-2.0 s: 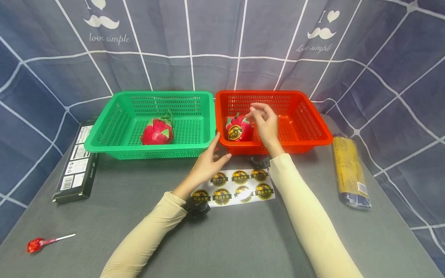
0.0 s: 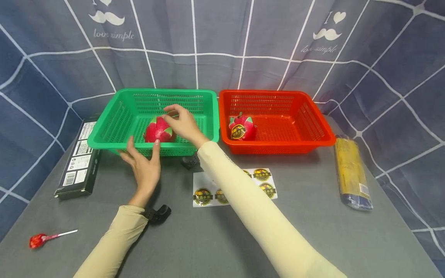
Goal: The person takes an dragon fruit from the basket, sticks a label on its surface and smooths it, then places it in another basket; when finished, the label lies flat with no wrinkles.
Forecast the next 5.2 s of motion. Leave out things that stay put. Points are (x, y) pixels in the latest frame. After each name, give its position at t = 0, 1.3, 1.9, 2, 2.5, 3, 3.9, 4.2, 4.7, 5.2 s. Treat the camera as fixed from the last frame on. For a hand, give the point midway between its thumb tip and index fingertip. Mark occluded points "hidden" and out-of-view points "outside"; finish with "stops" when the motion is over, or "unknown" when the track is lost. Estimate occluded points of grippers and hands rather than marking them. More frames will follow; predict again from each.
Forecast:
large pink dragon fruit with long green leaves: (159, 131) (157, 130) (158, 131) (159, 131) (160, 131) (162, 131) (159, 128) (161, 124) (165, 123) (190, 139)
right hand: (160, 113) (158, 118) (153, 120) (152, 120) (155, 122) (156, 123) (155, 114) (160, 110) (166, 108) (193, 125)

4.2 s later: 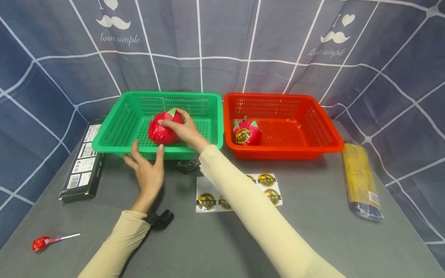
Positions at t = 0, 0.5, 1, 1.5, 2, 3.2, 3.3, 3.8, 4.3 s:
large pink dragon fruit with long green leaves: (165, 128) (170, 127) (195, 143) (220, 161) (233, 196) (230, 236) (231, 236) (236, 234) (236, 234)
right hand: (164, 114) (170, 112) (199, 129) (225, 149) (235, 186) (230, 227) (232, 226) (240, 229) (245, 227)

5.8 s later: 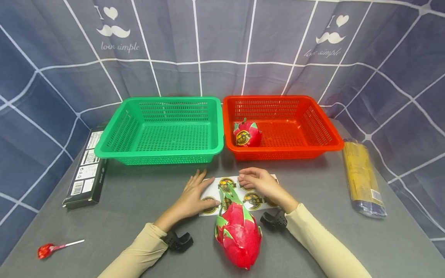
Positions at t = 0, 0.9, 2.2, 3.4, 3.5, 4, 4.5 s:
round gold and black label sticker: (227, 185) (227, 185) (227, 184) (237, 178) (239, 178) (246, 185) (251, 191)
left hand: (214, 191) (214, 192) (214, 191) (214, 190) (213, 189) (217, 188) (228, 213)
right hand: (239, 177) (234, 180) (228, 184) (237, 178) (240, 178) (246, 185) (251, 191)

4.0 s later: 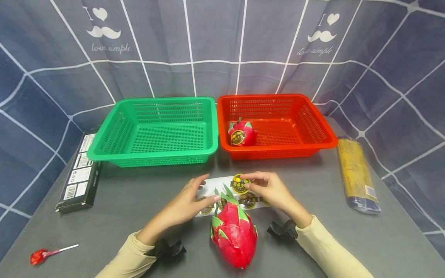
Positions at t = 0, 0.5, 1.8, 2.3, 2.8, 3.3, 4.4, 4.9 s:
large pink dragon fruit with long green leaves: (234, 234) (234, 234) (238, 237) (235, 222) (228, 212) (227, 210) (229, 208) (232, 205)
round gold and black label sticker: (241, 185) (245, 191) (245, 198) (244, 204) (243, 214) (242, 215) (244, 210) (247, 207)
left hand: (212, 189) (223, 213) (233, 214) (228, 203) (219, 193) (219, 192) (219, 190) (220, 189)
right hand: (241, 184) (246, 191) (245, 197) (244, 202) (240, 209) (238, 211) (242, 198) (247, 197)

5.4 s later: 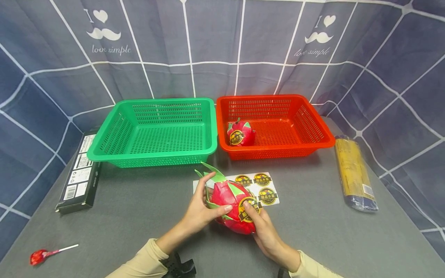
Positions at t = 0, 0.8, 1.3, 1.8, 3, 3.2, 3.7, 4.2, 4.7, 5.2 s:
large pink dragon fruit with long green leaves: (233, 206) (234, 206) (234, 206) (234, 206) (235, 207) (235, 209) (236, 216) (238, 221) (241, 221) (247, 222)
round gold and black label sticker: (248, 209) (248, 210) (247, 210) (247, 210) (247, 209) (247, 212) (249, 223) (251, 228) (253, 228) (259, 229)
left hand: (221, 191) (221, 190) (221, 190) (221, 191) (222, 192) (223, 193) (226, 198) (228, 200) (231, 201) (234, 200)
right hand: (240, 204) (240, 200) (245, 197) (246, 198) (238, 206) (241, 201) (239, 206) (237, 211) (240, 213) (247, 213)

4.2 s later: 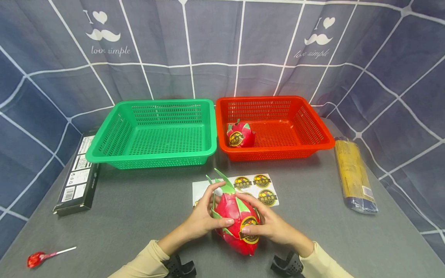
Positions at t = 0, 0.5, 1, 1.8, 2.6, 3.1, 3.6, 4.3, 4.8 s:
large pink dragon fruit with long green leaves: (237, 222) (240, 223) (247, 224) (274, 189) (274, 138) (266, 117) (267, 123) (267, 129) (267, 133)
round gold and black label sticker: (250, 230) (253, 230) (259, 231) (286, 198) (284, 145) (271, 118) (269, 119) (270, 127) (270, 129)
left hand: (228, 202) (230, 203) (233, 202) (226, 178) (231, 146) stops
right hand: (237, 213) (240, 215) (247, 214) (280, 178) (280, 125) (269, 102) (267, 109) (268, 119) (269, 122)

